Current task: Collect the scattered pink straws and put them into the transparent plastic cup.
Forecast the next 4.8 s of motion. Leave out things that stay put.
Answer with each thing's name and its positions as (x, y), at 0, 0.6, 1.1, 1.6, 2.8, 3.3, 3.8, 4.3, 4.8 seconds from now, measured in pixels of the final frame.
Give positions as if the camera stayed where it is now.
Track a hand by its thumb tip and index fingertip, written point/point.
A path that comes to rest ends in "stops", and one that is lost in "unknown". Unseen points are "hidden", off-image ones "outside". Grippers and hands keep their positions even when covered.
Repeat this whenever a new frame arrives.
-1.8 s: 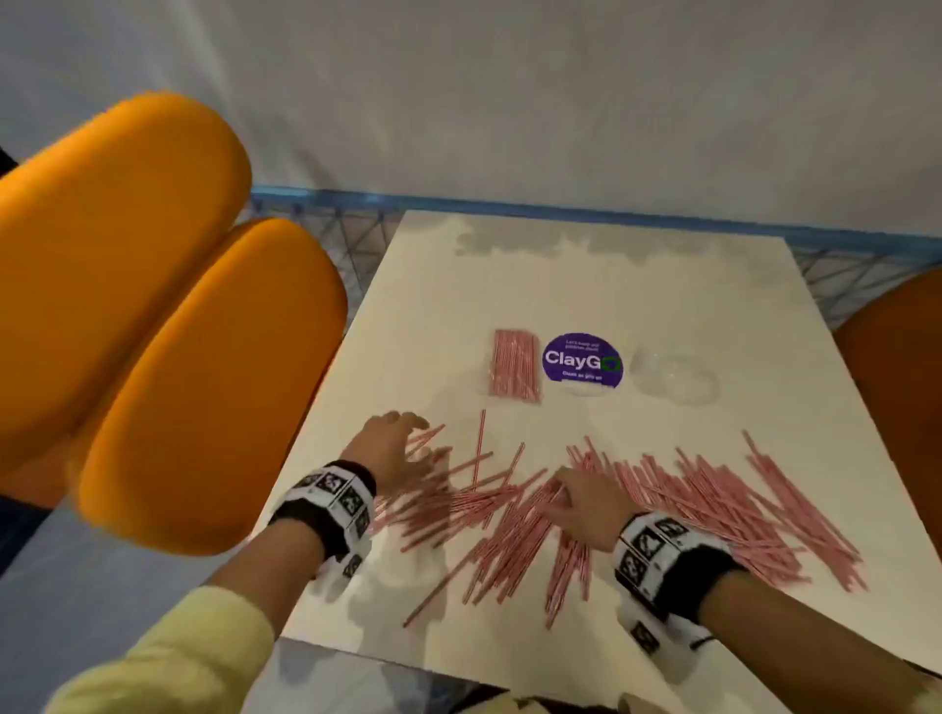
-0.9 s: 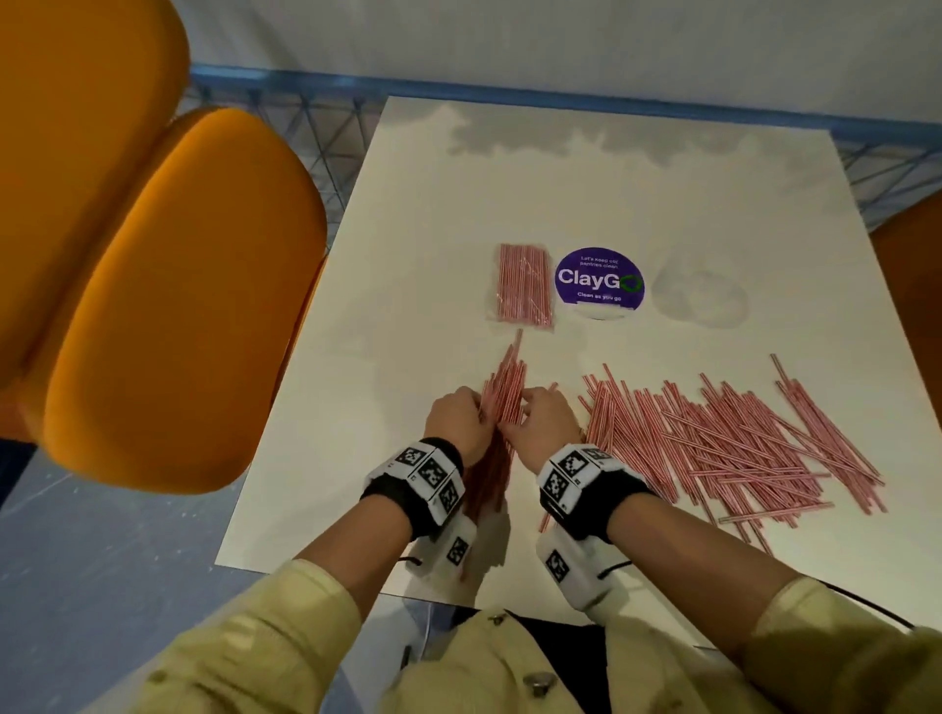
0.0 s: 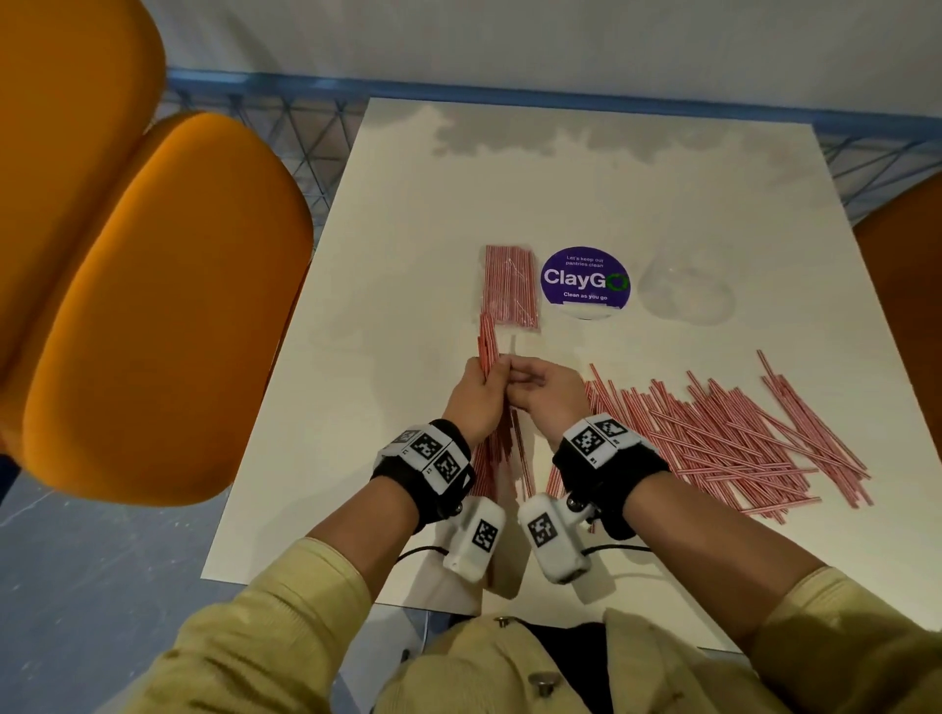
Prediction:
bundle of pink straws: (489, 380) (475, 331) (524, 349) (500, 333) (675, 182) (677, 265) (671, 259) stops
bundle of pink straws: hidden hidden hidden (562, 478) (562, 478) (562, 478) (562, 478) (549, 459) (560, 439)
left hand: (500, 352)/(499, 369) (484, 308)/(488, 320) (542, 347)/(541, 366) (502, 297)/(509, 305) (667, 114)/(658, 106) (676, 215)/(671, 203) (528, 369)/(486, 333) (540, 443)/(506, 416) (569, 434)/(556, 458)
right hand: (507, 397)/(498, 365) (527, 350)/(477, 378) (535, 255)/(530, 247) (527, 336)/(525, 329) (725, 232)/(728, 217) (729, 263)/(732, 266) (608, 386)/(621, 387) (571, 440)/(583, 408) (569, 432)/(570, 431)

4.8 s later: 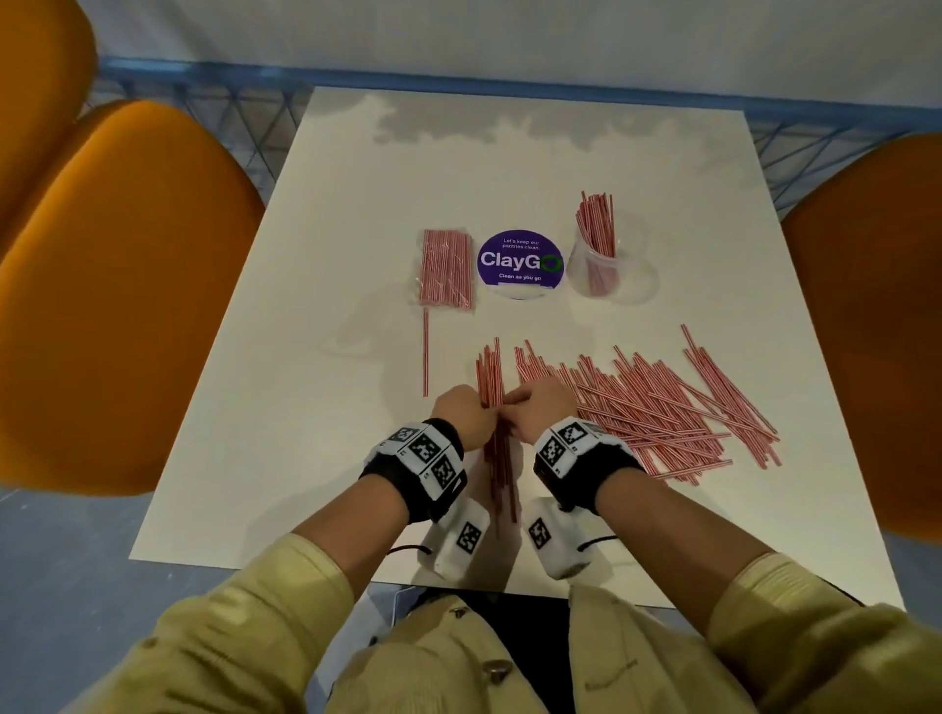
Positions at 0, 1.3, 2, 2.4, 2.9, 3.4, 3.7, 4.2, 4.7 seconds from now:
bundle of pink straws: (495, 415) (438, 315) (465, 309) (471, 296) (484, 309) (539, 270) (571, 226) (598, 230) hidden
left hand: (496, 408)/(484, 431) (427, 269)/(440, 288) (466, 293)/(501, 313) (455, 231)/(437, 219) (471, 248)/(478, 253) (515, 210)/(515, 214) (554, 163)/(551, 168) (595, 164)/(592, 164) (567, 172)/(546, 151)
right hand: (496, 406)/(501, 406) (482, 354)/(462, 389) (478, 339)/(474, 303) (481, 341)/(489, 355) (480, 332)/(491, 363) (575, 263)/(552, 307) (609, 217)/(584, 262) (628, 243)/(645, 239) (641, 243)/(647, 253)

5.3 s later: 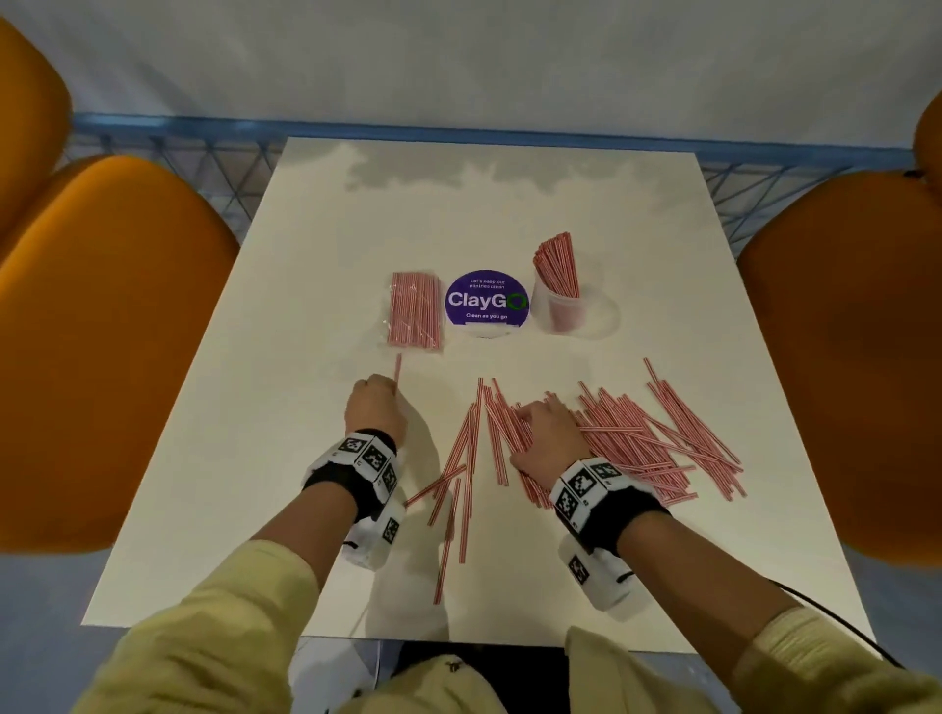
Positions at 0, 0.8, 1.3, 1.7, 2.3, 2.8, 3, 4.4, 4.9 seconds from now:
bundle of pink straws: (515, 439) (510, 445) (502, 444) (490, 429) (460, 398) (448, 366) (446, 361) (454, 362) (485, 342)
left hand: (389, 406)/(387, 388) (452, 450)/(436, 421) (498, 416)/(479, 418) (498, 390)/(484, 409) (465, 337)/(465, 355) (456, 331)/(446, 323) (458, 335)/(439, 322) (426, 290)/(442, 295) (437, 279)/(443, 271)
right hand: (513, 457)/(521, 413) (521, 457)/(558, 421) (508, 423)/(510, 417) (499, 412)/(492, 406) (501, 384)/(491, 388) (493, 366)/(467, 408) (496, 369)/(467, 420) (446, 391)/(451, 399) (509, 323)/(486, 353)

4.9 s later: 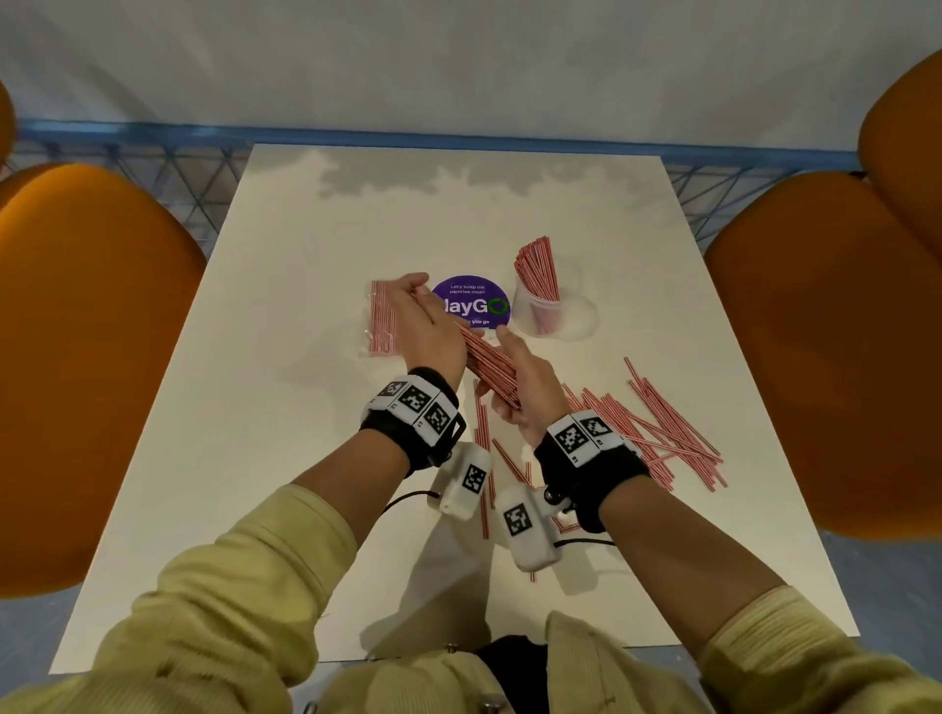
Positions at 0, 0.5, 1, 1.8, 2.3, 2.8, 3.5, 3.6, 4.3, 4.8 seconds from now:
bundle of pink straws: (474, 349) (524, 268) (545, 275) hidden hidden hidden hidden hidden hidden hidden
bundle of pink straws: (621, 430) (621, 430) (621, 430) (621, 430) (561, 459) (530, 443) (509, 392) (496, 379) (477, 373) (464, 367)
left hand: (421, 287)/(427, 278) (495, 222)/(494, 212) (533, 223)/(534, 214) (502, 437)/(459, 400) (503, 454)/(470, 431) (525, 420)/(514, 455) (508, 373)/(506, 389) (501, 365)/(505, 380) (484, 345)/(493, 359) (464, 332)/(481, 351)
right hand: (496, 328)/(474, 360) (558, 272)/(539, 303) (577, 284)/(580, 283) (580, 418)/(608, 398) (550, 446)/(578, 419) (531, 437)/(532, 430) (520, 403)/(519, 403) (520, 394)/(515, 404) (519, 366)/(505, 352) (506, 362)/(492, 360)

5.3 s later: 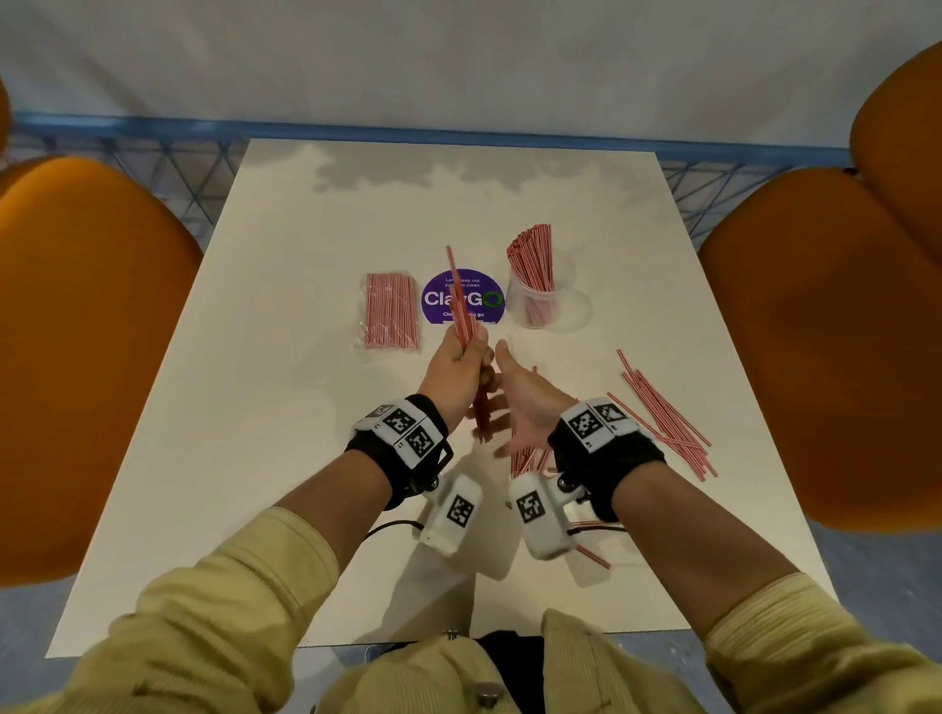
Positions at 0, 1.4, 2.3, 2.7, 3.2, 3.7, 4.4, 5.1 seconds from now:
bundle of pink straws: (469, 350) (497, 274) (534, 252) hidden hidden hidden hidden hidden
bundle of pink straws: (667, 417) hidden hidden hidden hidden (598, 419) (544, 425) (520, 383)
left hand: (484, 325)/(489, 337) (492, 244)/(468, 216) (524, 221)/(520, 217) (534, 249)/(517, 212) (529, 341)/(492, 312) (528, 436)/(500, 399) (536, 418)/(531, 433) (520, 359)/(514, 376)
right hand: (496, 340)/(463, 389) (509, 301)/(504, 319) (560, 275)/(575, 275) (558, 271)/(572, 278) (603, 346)/(623, 341) (602, 416)/(611, 406) (539, 419)/(536, 421) (532, 385)/(523, 365)

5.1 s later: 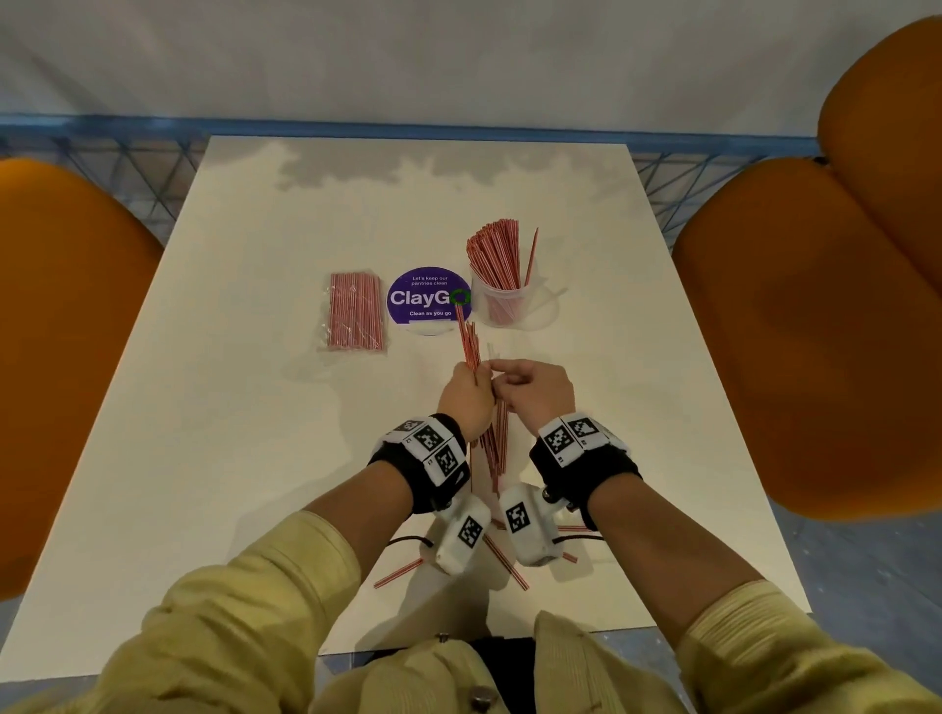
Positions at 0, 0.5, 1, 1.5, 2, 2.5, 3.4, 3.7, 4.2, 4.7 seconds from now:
bundle of pink straws: (478, 383) (430, 348) (435, 355) (431, 339) (436, 339) (448, 330) (437, 327) (448, 330) (468, 261) (493, 249)
left hand: (483, 357)/(480, 375) (418, 306)/(431, 322) (446, 318)/(453, 337) (441, 305)/(451, 330) (439, 303)/(459, 324) (470, 324)/(484, 337) (412, 265)/(417, 274) (412, 267)/(414, 281) (451, 201)/(452, 217) (477, 173)/(472, 183)
right hand: (495, 384)/(487, 364) (452, 410)/(443, 417) (485, 348)/(478, 377) (473, 348)/(464, 376) (444, 363)/(444, 378) (457, 361)/(462, 342) (441, 350)/(443, 373) (483, 315)/(457, 351) (501, 256)/(483, 300) (508, 278)/(549, 241)

